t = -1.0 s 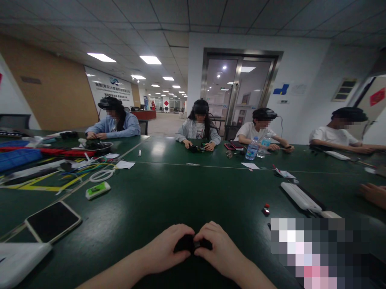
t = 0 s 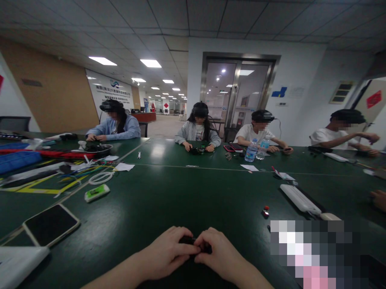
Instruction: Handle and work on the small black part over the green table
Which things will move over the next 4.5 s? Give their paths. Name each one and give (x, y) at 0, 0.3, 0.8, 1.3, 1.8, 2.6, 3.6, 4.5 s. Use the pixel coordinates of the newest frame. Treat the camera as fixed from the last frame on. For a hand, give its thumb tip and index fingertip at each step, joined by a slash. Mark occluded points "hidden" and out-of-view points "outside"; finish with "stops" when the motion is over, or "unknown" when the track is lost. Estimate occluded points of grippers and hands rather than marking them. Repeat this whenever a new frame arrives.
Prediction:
small black plastic device: (189, 242) (190, 241) (191, 240) (193, 242) (193, 243) (192, 242) (114, 196) (115, 197)
left hand: (185, 258)/(201, 256) (185, 255)/(201, 252) (186, 255)/(199, 252) (186, 252)/(197, 242) (186, 253)/(198, 244) (186, 255)/(198, 248) (112, 198)/(113, 193) (112, 198)/(114, 193)
right hand: (197, 261)/(196, 252) (203, 256)/(197, 247) (202, 253)/(196, 244) (201, 247)/(200, 237) (203, 248)/(200, 240) (204, 249)/(200, 242) (209, 232)/(207, 232) (209, 234)/(206, 234)

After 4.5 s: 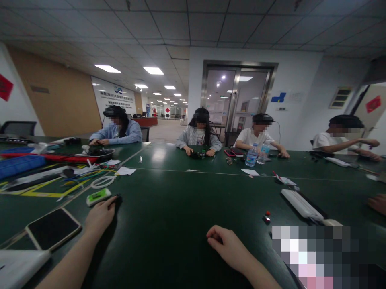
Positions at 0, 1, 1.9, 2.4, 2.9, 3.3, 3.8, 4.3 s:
small black plastic device: (116, 201) (116, 201) (116, 201) (115, 201) (116, 201) (180, 219) (188, 255) (191, 252)
tiny dark metal insert: hidden hidden hidden hidden hidden hidden (197, 257) (210, 222)
left hand: (113, 202)/(115, 197) (114, 202)/(115, 197) (113, 203)/(115, 198) (113, 202)/(115, 197) (114, 202)/(116, 198) (173, 229)/(183, 223) (185, 266)/(196, 255) (185, 267)/(195, 247)
right hand: (209, 240)/(206, 240) (209, 240)/(206, 241) (209, 240)/(206, 241) (209, 240)/(206, 240) (209, 240)/(206, 241) (207, 238)/(204, 235) (198, 270)/(195, 259) (211, 227)/(208, 225)

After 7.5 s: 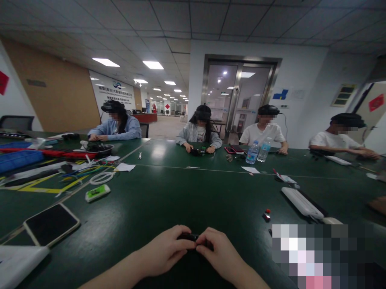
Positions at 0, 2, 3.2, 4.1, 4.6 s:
small black plastic device: (189, 238) (110, 197) (110, 197) (112, 198) (135, 212)
left hand: (181, 253)/(198, 248) (108, 197)/(108, 195) stops
right hand: (198, 247)/(195, 248) (208, 239)/(204, 237) stops

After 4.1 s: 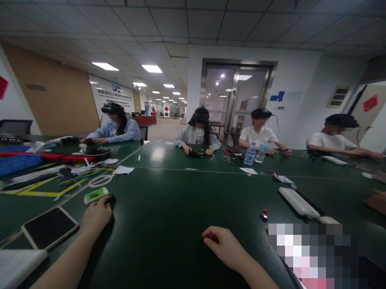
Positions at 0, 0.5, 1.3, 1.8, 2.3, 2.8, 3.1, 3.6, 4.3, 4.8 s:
small black plastic device: (110, 201) (134, 214) (190, 247) (189, 248) (192, 246) (192, 246) (191, 246) (189, 246) (192, 250) (164, 207)
tiny dark metal insert: hidden hidden hidden (197, 249) (221, 209) (220, 210) (218, 211) (198, 245) hidden hidden
right hand: (206, 240)/(201, 239) (206, 240)/(201, 238) (201, 267)/(195, 253) (200, 260)/(196, 252) (221, 211)/(222, 208) (219, 212)/(220, 210) (217, 214)/(217, 211) (198, 256)/(195, 247) (198, 261)/(196, 250) (203, 238)/(201, 234)

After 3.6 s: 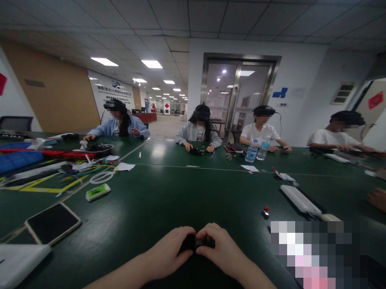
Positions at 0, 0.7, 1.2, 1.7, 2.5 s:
small black plastic device: (191, 242) (194, 246) (165, 203) (115, 196) (114, 197)
left hand: (189, 255)/(197, 236) (189, 254)/(204, 248) (158, 209)/(167, 203) (114, 198)/(113, 193) (113, 198)/(112, 193)
right hand: (200, 252)/(197, 243) (200, 257)/(198, 246) (205, 235)/(203, 230) (206, 238)/(203, 234) (206, 238)/(203, 234)

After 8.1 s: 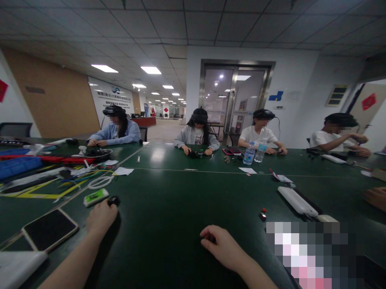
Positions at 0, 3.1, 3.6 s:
small black plastic device: (113, 201) (115, 202) (188, 232)
left hand: (113, 205)/(109, 202) (113, 205)/(110, 201) (179, 240)/(186, 226)
right hand: (203, 242)/(200, 238) (203, 243)/(200, 238) (200, 246)/(197, 228)

